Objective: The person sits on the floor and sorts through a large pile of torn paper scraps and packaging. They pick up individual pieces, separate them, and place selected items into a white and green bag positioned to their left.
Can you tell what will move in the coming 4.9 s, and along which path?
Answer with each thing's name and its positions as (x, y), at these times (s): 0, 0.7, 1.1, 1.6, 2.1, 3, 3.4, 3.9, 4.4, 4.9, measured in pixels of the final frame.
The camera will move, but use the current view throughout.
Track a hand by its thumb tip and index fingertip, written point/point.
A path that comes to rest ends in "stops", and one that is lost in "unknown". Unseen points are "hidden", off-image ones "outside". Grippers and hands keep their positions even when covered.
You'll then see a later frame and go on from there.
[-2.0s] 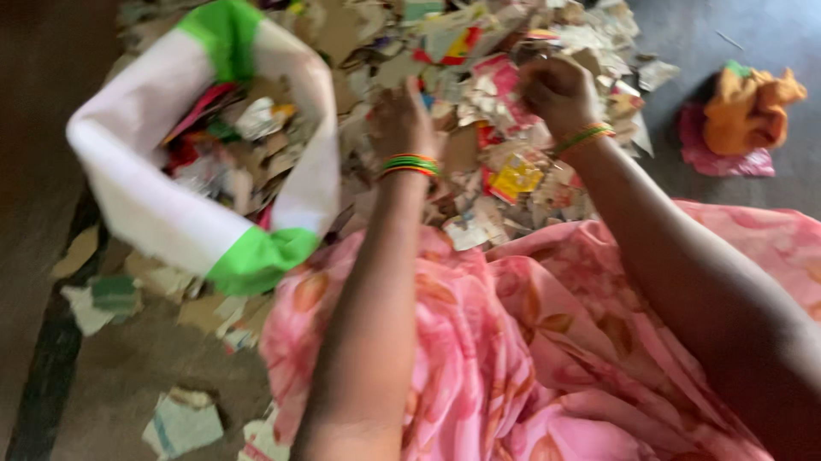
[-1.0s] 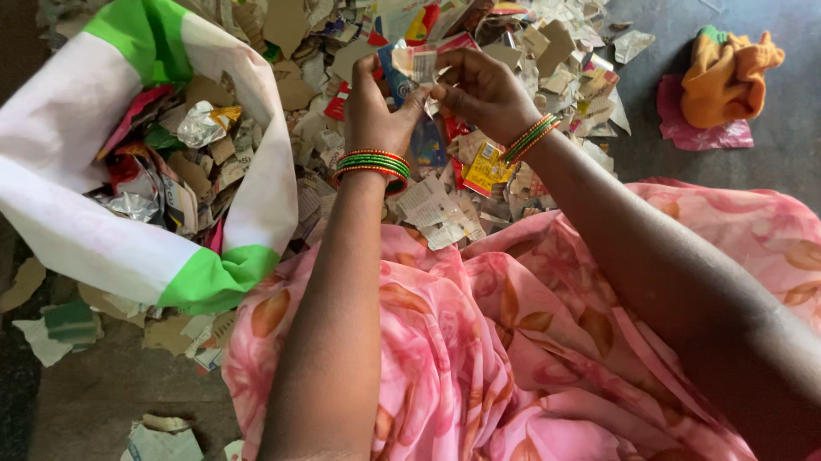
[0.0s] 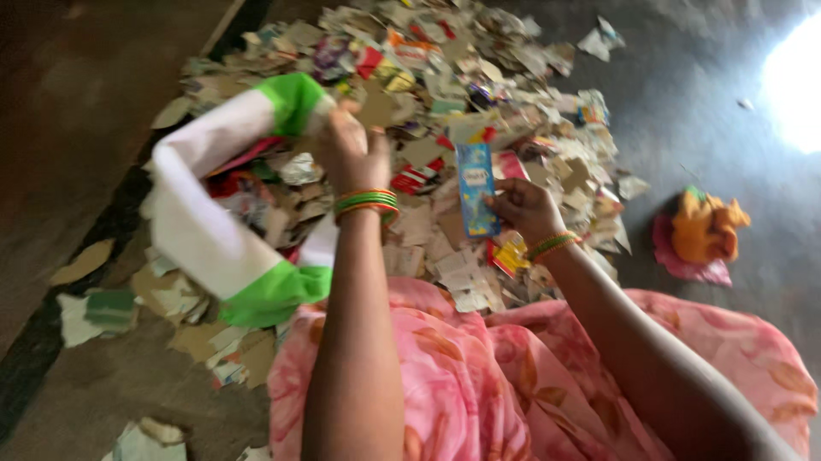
blue sachet: (477, 190) (307, 172) stops
pink and white packet: (509, 166) (509, 166) (509, 166) (509, 166) (527, 181) (550, 155) (550, 150) (504, 154) (504, 167) (382, 155)
left hand: (375, 131)/(350, 108) (237, 99)/(173, 84) (440, 117)/(429, 107) (500, 203)/(502, 179) (505, 223)/(509, 201) (549, 206)/(524, 149) (515, 151)/(512, 151) (463, 147)/(459, 141) (465, 149)/(457, 141) (299, 118)/(268, 102)
right hand: (492, 198)/(490, 188) (339, 173)/(332, 157) (562, 159)/(553, 152) (546, 180)/(551, 170) (528, 192)/(537, 169) (549, 162)/(545, 143) (570, 142)/(552, 143) (536, 163)/(529, 150) (535, 178)/(529, 178) (425, 153)/(423, 155)

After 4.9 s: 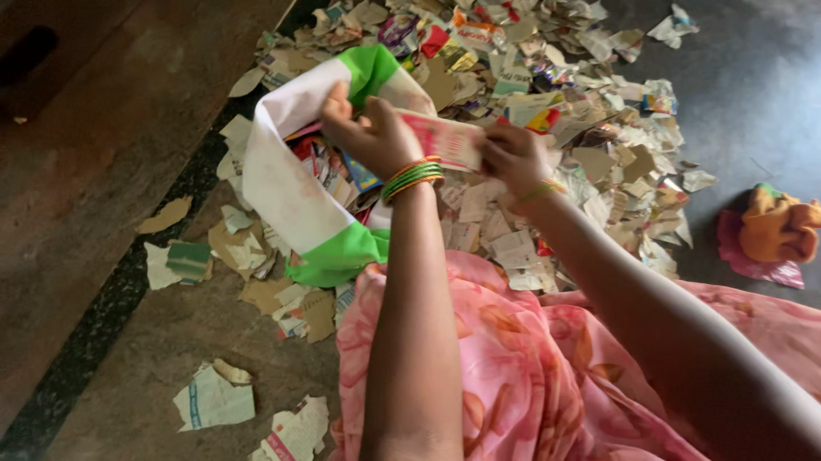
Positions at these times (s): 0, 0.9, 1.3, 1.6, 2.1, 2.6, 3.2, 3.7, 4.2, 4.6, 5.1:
pink and white packet: (440, 142) (347, 167) stops
red and yellow wrapper: (541, 122) (541, 122) (513, 130) (564, 167) (559, 174) (557, 164) (468, 138) (416, 137) (364, 135) stops
yellow sachet with barcode: (574, 237) (574, 237) (574, 237) (574, 237) (574, 237) (574, 237) (574, 237) (574, 237) (574, 237) (574, 237) (575, 188)
left hand: (367, 102)/(339, 85) (477, 142)/(473, 131) (497, 153)/(475, 126) (540, 181)/(543, 161) (539, 175)/(536, 160) (535, 152)/(531, 133) (341, 88)/(281, 66) (327, 79)/(303, 66) (570, 199)/(553, 175) (533, 214)/(534, 176) (556, 198)/(553, 175)
right hand: (480, 143)/(477, 144) (473, 165)/(478, 160) (538, 139)/(543, 133) (599, 166)/(591, 165) (583, 165)/(582, 152) (587, 163)/(582, 153) (499, 132)/(495, 122) (440, 144)/(438, 119) (617, 203)/(610, 191) (567, 238)/(567, 186) (583, 193)/(583, 178)

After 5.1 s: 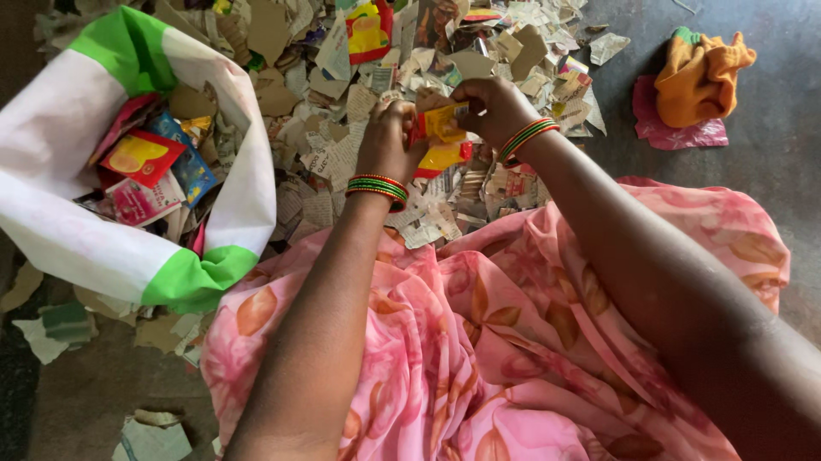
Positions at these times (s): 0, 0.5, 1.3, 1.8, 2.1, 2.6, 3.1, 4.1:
yellow sachet with barcode: (440, 124) (434, 120) (371, 79) (180, 136) stops
red and yellow wrapper: (443, 156) (443, 156) (443, 156) (443, 156) (443, 156) (443, 156) (442, 133) hidden
bunch of cardboard and printed paper scraps: hidden hidden hidden hidden hidden (410, 123) (414, 119) (387, 91)
left hand: (425, 141)/(412, 114) (428, 130)/(416, 126) (311, 62)/(273, 57) (208, 54)/(172, 53) (407, 95)/(379, 82) (413, 164)/(382, 133) (405, 149)/(389, 104) (379, 108)/(361, 97)
right hand: (457, 124)/(453, 105) (455, 116)/(455, 100) (374, 88)/(376, 70) (264, 86)/(264, 84) (502, 63)/(495, 63) (447, 172)/(429, 144) (447, 158)/(433, 142) (445, 171)/(431, 108)

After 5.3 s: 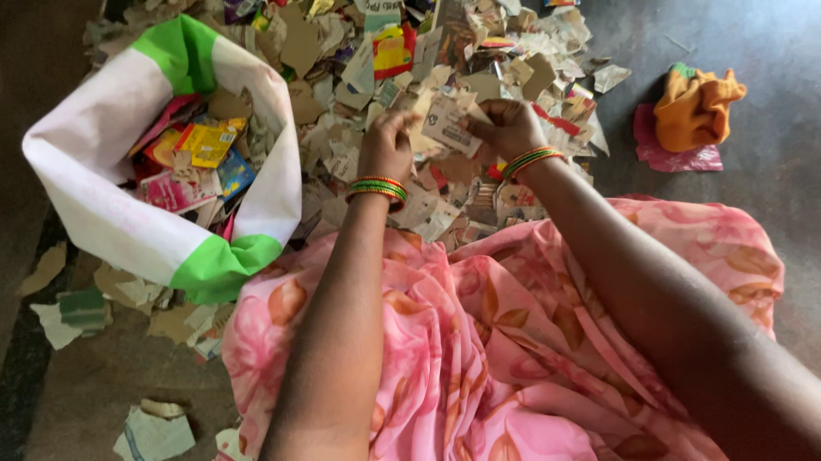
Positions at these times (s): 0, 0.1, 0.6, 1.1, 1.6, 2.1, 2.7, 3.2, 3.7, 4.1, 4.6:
bunch of cardboard and printed paper scraps: (443, 119) (446, 126) (408, 116) (404, 132) (378, 128) hidden hidden hidden hidden hidden hidden
left hand: (408, 127)/(415, 105) (424, 132)/(425, 131) (404, 118)/(389, 115) (400, 141)/(376, 119) (370, 150)/(341, 120) (160, 133)/(81, 123) (117, 147)/(55, 144) (135, 134)/(84, 127) (429, 167)/(411, 143) (436, 215)/(407, 159) (417, 187)/(413, 175)
right hand: (465, 122)/(465, 123) (460, 129)/(464, 130) (476, 130)/(474, 110) (457, 176)/(461, 153) (468, 152)/(469, 139) (253, 133)/(243, 90) (152, 159)/(118, 136) (184, 147)/(155, 131) (501, 149)/(488, 137) (460, 165)/(472, 148) (469, 152)/(475, 153)

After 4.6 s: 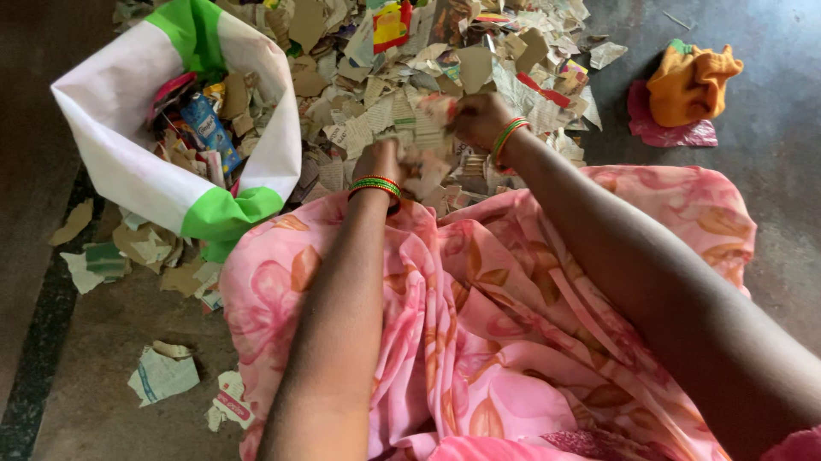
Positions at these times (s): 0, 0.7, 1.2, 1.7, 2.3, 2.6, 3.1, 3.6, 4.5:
small white printed paper scrap: hidden (413, 129) (398, 121) (434, 191) stops
handful of newspaper scraps: hidden hidden hidden hidden hidden hidden (402, 137) (398, 126) (406, 105)
left hand: (400, 160)/(397, 149) (404, 135)/(398, 117) (421, 123)/(384, 106) (370, 173)/(340, 142) (367, 148)/(349, 125) (380, 104)/(356, 85) (392, 161)/(359, 101) (398, 124)/(377, 112) (384, 120)/(372, 116)
right hand: (451, 126)/(457, 127) (443, 126)/(448, 131) (459, 114)/(453, 90) (457, 117)/(452, 110) (456, 118)/(454, 109) (458, 118)/(453, 111) (457, 120)/(453, 114) (458, 111)/(454, 105) (466, 95)/(460, 97)

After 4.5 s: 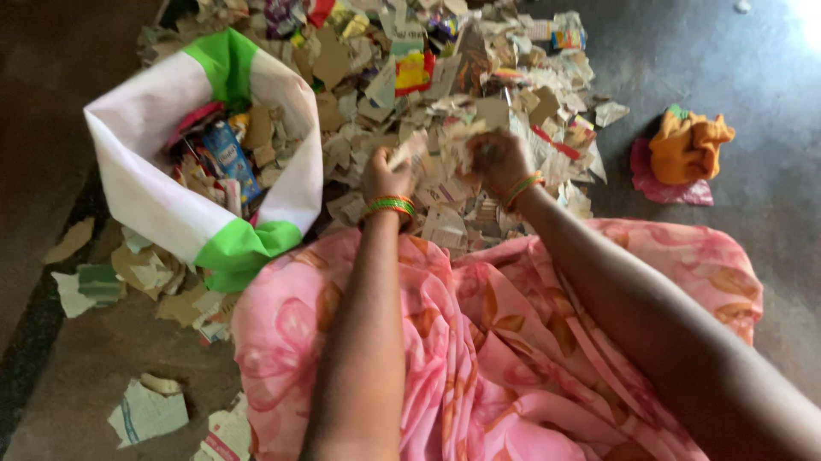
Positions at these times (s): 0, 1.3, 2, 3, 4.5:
handful of newspaper scraps: (430, 147) (257, 136) (275, 146) stops
left hand: (407, 159)/(394, 155) (194, 145)/(96, 138) (226, 119)/(198, 96) (447, 179)/(429, 142) (447, 135)/(437, 129)
right hand: (487, 140)/(481, 141) (271, 191)/(258, 131) (311, 123)/(287, 73) unknown

